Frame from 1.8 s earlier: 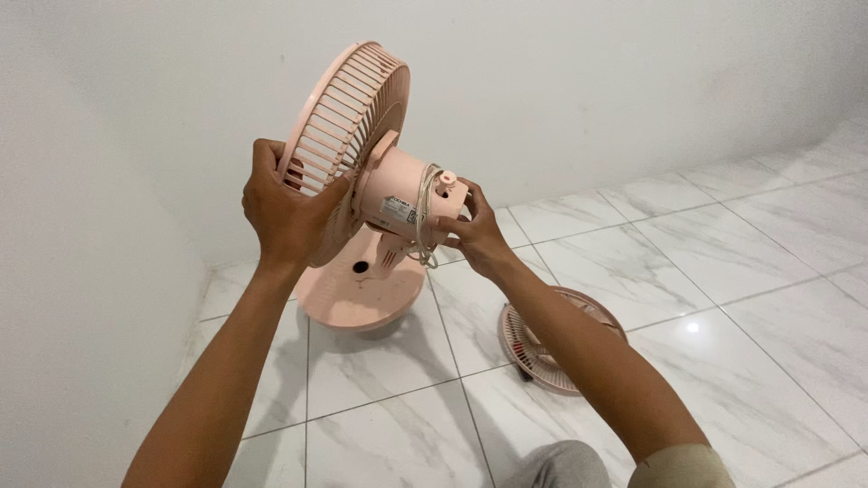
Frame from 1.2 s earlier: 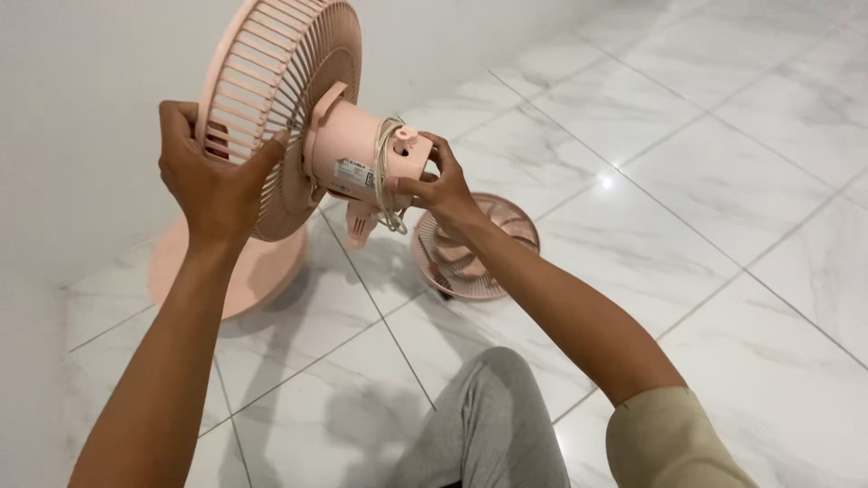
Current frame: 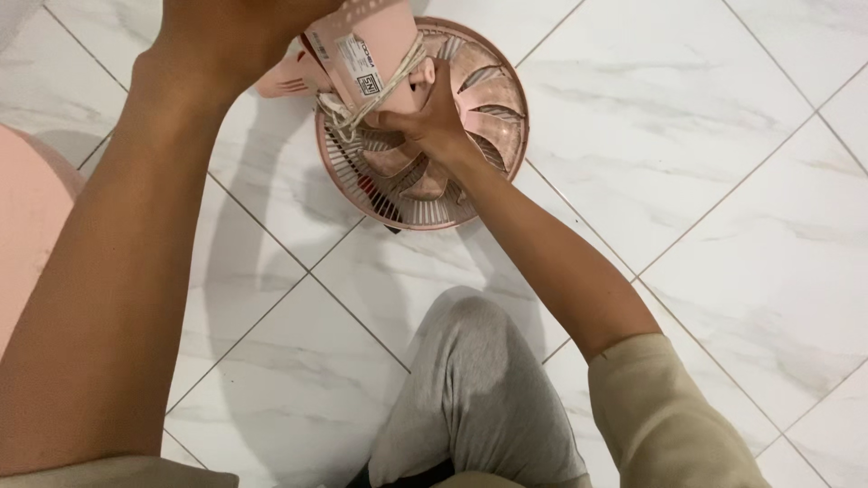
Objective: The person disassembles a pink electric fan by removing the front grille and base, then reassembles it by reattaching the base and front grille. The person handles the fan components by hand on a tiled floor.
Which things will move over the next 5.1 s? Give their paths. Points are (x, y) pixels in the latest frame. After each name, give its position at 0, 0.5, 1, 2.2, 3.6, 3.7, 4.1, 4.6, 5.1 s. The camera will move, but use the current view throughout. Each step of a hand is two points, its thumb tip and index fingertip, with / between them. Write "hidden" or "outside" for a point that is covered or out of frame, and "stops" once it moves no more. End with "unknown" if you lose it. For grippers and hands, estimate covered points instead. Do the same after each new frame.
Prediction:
pink fan head with motor and rear grille: (350, 41) (376, 12) outside outside outside stops
round pink fan base: (24, 224) (24, 224) (24, 224) (24, 224) outside outside (24, 199) outside outside
right hand: (371, 120)/(428, 55) (386, 97)/(426, 50) (398, 88)/(440, 43) (295, 194)/(315, 72) (66, 152)/(77, 74) (61, 145)/(80, 73) (58, 118)/(95, 101) (15, 101)/(58, 94) outside

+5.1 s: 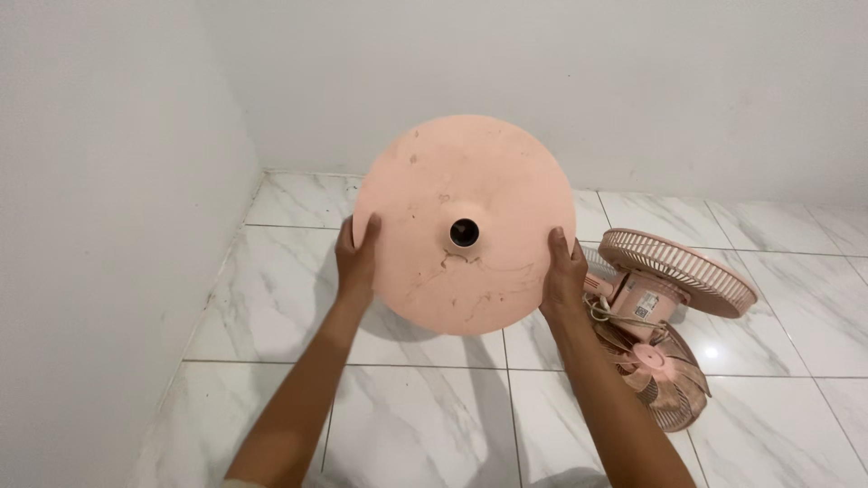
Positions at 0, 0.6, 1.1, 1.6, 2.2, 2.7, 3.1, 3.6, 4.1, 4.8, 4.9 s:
round pink fan base: (464, 226) (452, 231) (466, 260) (473, 269) (460, 220) (442, 203) (436, 225) (438, 233) (433, 235) (437, 247) (437, 247)
left hand: (379, 218)/(373, 216) (380, 258)/(368, 244) (382, 265)/(371, 250) (351, 246)/(374, 247) (387, 244)/(375, 229) (379, 212)/(371, 210) (381, 234)/(371, 235) (382, 237)/(377, 237) (383, 241)/(377, 241) (427, 288)/(413, 254) (426, 288)/(411, 255)
right hand: (558, 229)/(549, 227) (558, 222)/(571, 225) (569, 227)/(569, 225) (570, 239)/(555, 246) (563, 210)/(544, 215) (514, 192)/(516, 206) (499, 216)/(505, 228) (499, 223)/(500, 231) (489, 230)/(490, 233) (448, 292)/(458, 253) (448, 293)/(460, 253)

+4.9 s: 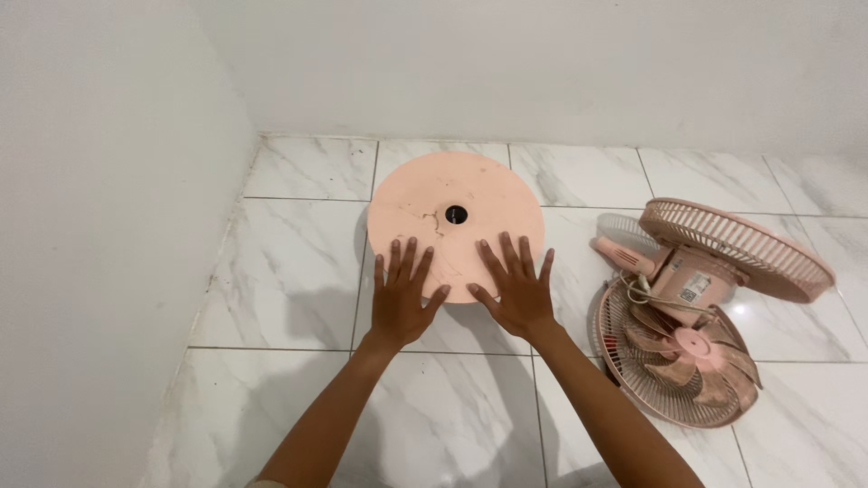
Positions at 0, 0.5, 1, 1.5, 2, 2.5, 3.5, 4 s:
pink fan head with motor and rear grille: (711, 264) (711, 264) (711, 264) (711, 264) (711, 264) (725, 285) (791, 253) (759, 194)
left hand: (445, 286)/(427, 247) (442, 285)/(420, 240) (527, 311)/(519, 259) (657, 349)/(657, 301) (636, 314)/(646, 272) (636, 292)/(652, 264) (666, 280)/(686, 247) (637, 297)/(644, 244)
right hand: (471, 290)/(484, 243) (496, 293)/(513, 245) (617, 309)/(644, 263) (753, 341)/(811, 311) (748, 330)/(775, 328) (714, 310)/(738, 305) (786, 305)/(800, 279) (820, 300)/(849, 217)

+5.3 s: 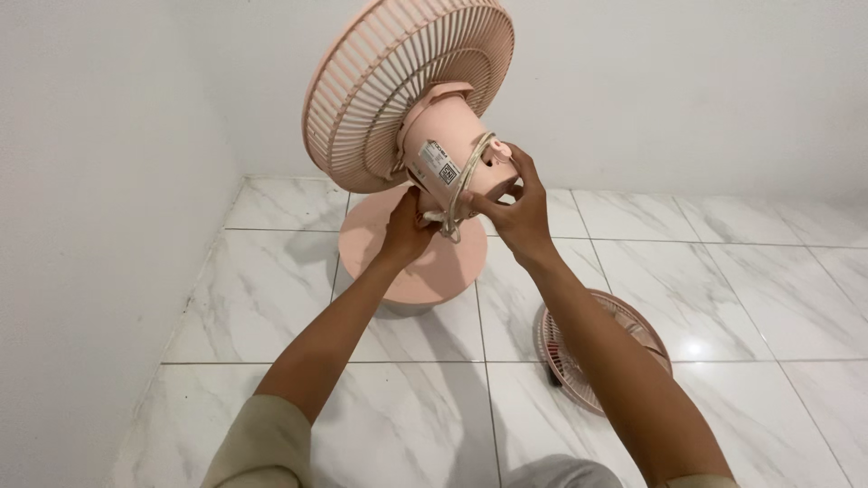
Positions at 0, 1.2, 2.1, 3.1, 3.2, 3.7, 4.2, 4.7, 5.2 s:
pink fan head with motor and rear grille: (427, 122) (385, 150) (385, 145) (395, 128) (391, 126) (386, 125) (410, 127) (422, 126) (430, 130)
left hand: (445, 224)/(429, 192) (430, 232)/(416, 211) (411, 219)/(400, 195) (422, 170)/(396, 171) (416, 173)/(391, 176) (412, 164)/(388, 171) (405, 165)/(398, 167) (393, 164)/(406, 163) (387, 158)/(403, 164)
right hand: (463, 199)/(495, 147) (428, 206)/(450, 148) (424, 207)/(449, 150) (408, 202)/(446, 157) (413, 198)/(444, 164) (438, 185)/(429, 190) (423, 195)/(437, 192) (458, 201)/(471, 187) (508, 146)/(531, 119)

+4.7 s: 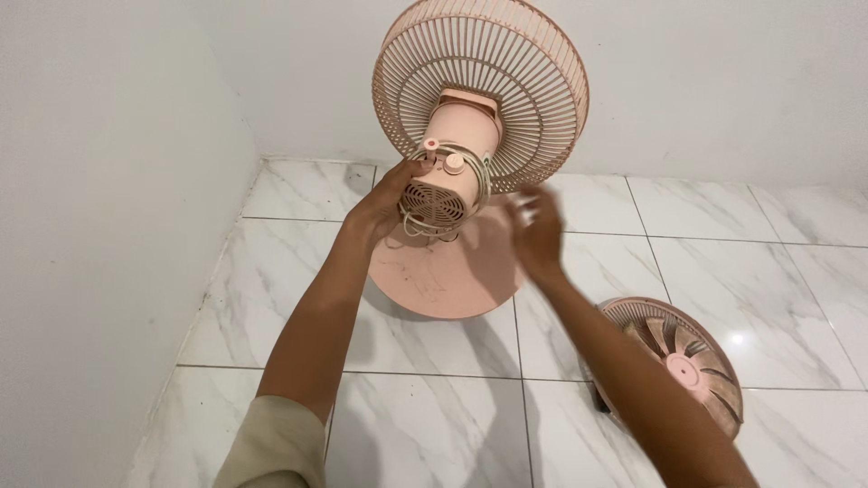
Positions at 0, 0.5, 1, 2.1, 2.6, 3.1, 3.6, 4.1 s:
pink fan head with motor and rear grille: (467, 119) (476, 123) (488, 139) (515, 180) (515, 188) (519, 229) (504, 236) (501, 242)
left hand: (428, 163)/(443, 159) (421, 157)/(439, 160) (460, 225)/(393, 176) (600, 229)/(547, 155) (537, 223)/(518, 152) (514, 257)/(508, 179) (468, 274)/(480, 202) (438, 257)/(454, 188)
right hand: (502, 204)/(518, 187) (569, 141)/(599, 107) (567, 170)/(610, 137) (519, 250)/(575, 217) (487, 269)/(512, 258) (627, 173)/(652, 146) (629, 157)/(634, 141) (639, 190)/(641, 171)

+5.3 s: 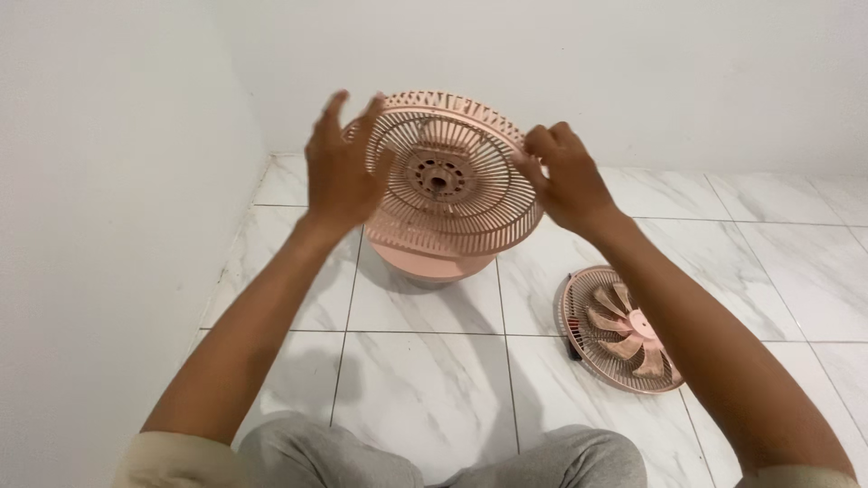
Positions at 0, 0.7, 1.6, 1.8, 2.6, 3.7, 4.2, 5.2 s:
pink fan head with motor and rear grille: (439, 174) (431, 178) (402, 154) (396, 144) (400, 116) (405, 110) (401, 113) (423, 111)
left hand: (390, 149)/(378, 96) (418, 123)/(374, 83) (384, 146)/(349, 58) (373, 138)/(350, 47) (439, 148)/(388, 146) (419, 153)/(398, 138) (428, 139)/(402, 156) (412, 149)/(405, 147)
right hand: (514, 154)/(527, 154) (460, 193)/(484, 191) (463, 184)/(492, 127) (449, 185)/(467, 141) (417, 168)/(456, 146) (449, 156)/(446, 166) (468, 150)/(454, 149) (440, 176)/(443, 166)

